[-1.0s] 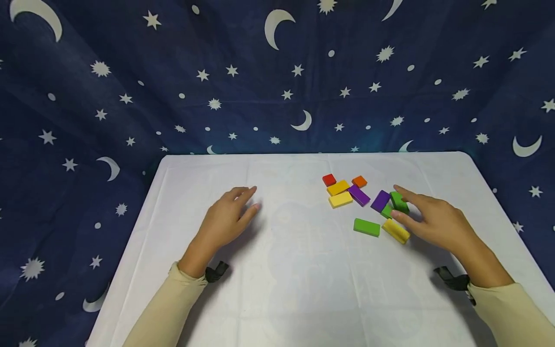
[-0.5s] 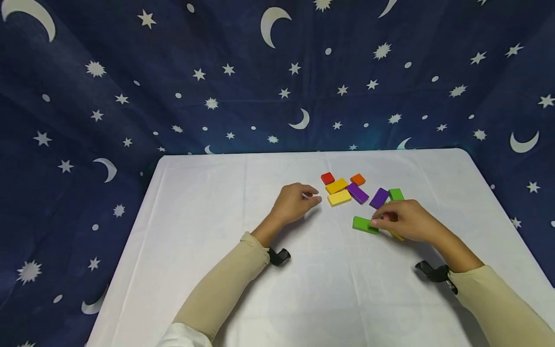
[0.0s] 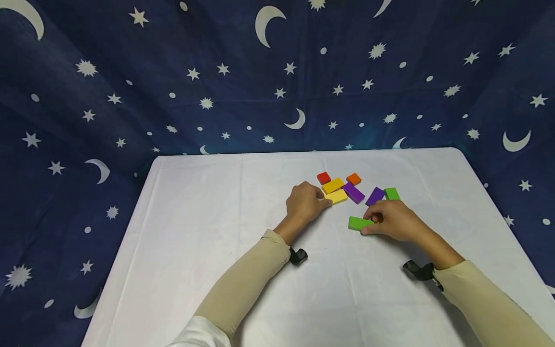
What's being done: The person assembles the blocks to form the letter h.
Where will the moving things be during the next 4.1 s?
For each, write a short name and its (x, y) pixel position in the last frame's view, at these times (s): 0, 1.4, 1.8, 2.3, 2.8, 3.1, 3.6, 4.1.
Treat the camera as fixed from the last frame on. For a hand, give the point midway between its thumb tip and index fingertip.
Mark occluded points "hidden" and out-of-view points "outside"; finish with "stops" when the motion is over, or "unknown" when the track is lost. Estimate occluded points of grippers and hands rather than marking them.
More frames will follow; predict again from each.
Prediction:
light yellow rectangular block: (336, 197) (280, 211) (267, 234) (281, 237) stops
green rectangular block: (361, 225) (318, 209) (296, 200) (284, 204) (281, 207) (282, 208) (282, 211) (282, 213)
left hand: (330, 201) (280, 214) (272, 227) (283, 232) (282, 233) stops
right hand: (366, 230) (318, 205) (296, 196) (285, 200) (283, 205) (284, 205) (286, 211) (286, 212)

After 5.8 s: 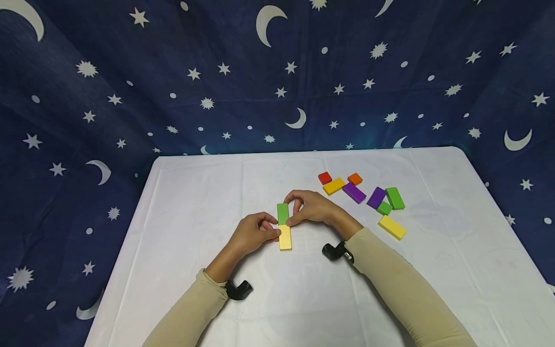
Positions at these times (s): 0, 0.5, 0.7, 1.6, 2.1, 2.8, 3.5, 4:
purple rectangular block: (355, 193) (355, 193) (355, 193) (355, 193) (353, 192) (352, 193) (345, 189) (323, 185)
right hand: (287, 215) (287, 213) (294, 204) (360, 189) (361, 194) (358, 194) (351, 191) (325, 181)

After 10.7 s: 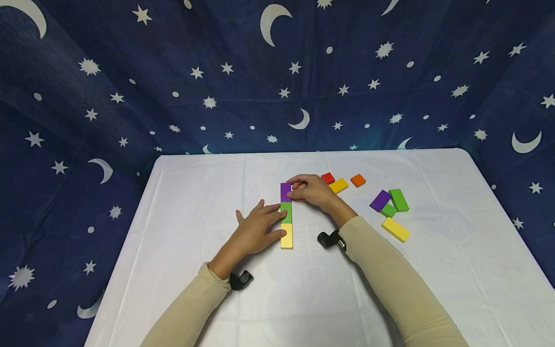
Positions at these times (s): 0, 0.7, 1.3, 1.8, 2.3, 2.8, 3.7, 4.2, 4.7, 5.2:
golden yellow rectangular block: (338, 185) (338, 185) (338, 185) (338, 185) (335, 187) (328, 190) (324, 191) (317, 187) (304, 181) (294, 176)
right hand: (289, 190) (292, 183) (327, 179) (348, 181) (344, 184) (343, 188) (329, 189) (322, 185) (310, 178) (301, 172)

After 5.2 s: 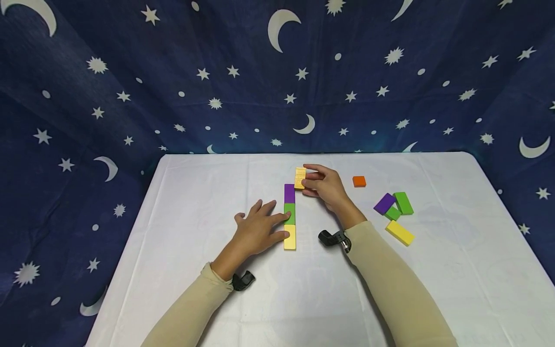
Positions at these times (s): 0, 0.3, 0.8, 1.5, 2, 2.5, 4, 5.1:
golden yellow rectangular block: (300, 178) (296, 174) (291, 171) stops
right hand: (305, 173) (301, 168) (295, 167) (295, 169) stops

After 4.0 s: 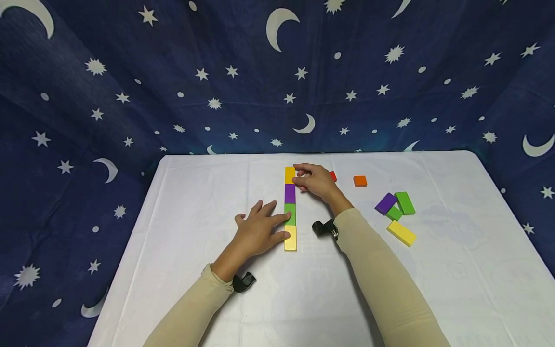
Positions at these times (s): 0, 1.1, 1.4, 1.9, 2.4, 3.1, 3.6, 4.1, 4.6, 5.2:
light yellow rectangular block: (401, 233) (401, 233) (401, 233) (401, 233) (401, 233) (401, 233) (401, 234) (401, 232) (402, 229) (386, 218)
right hand: (294, 173) (296, 171) (301, 170) (332, 169) (378, 189) (399, 228) (401, 231) (402, 229) (403, 226) (387, 216)

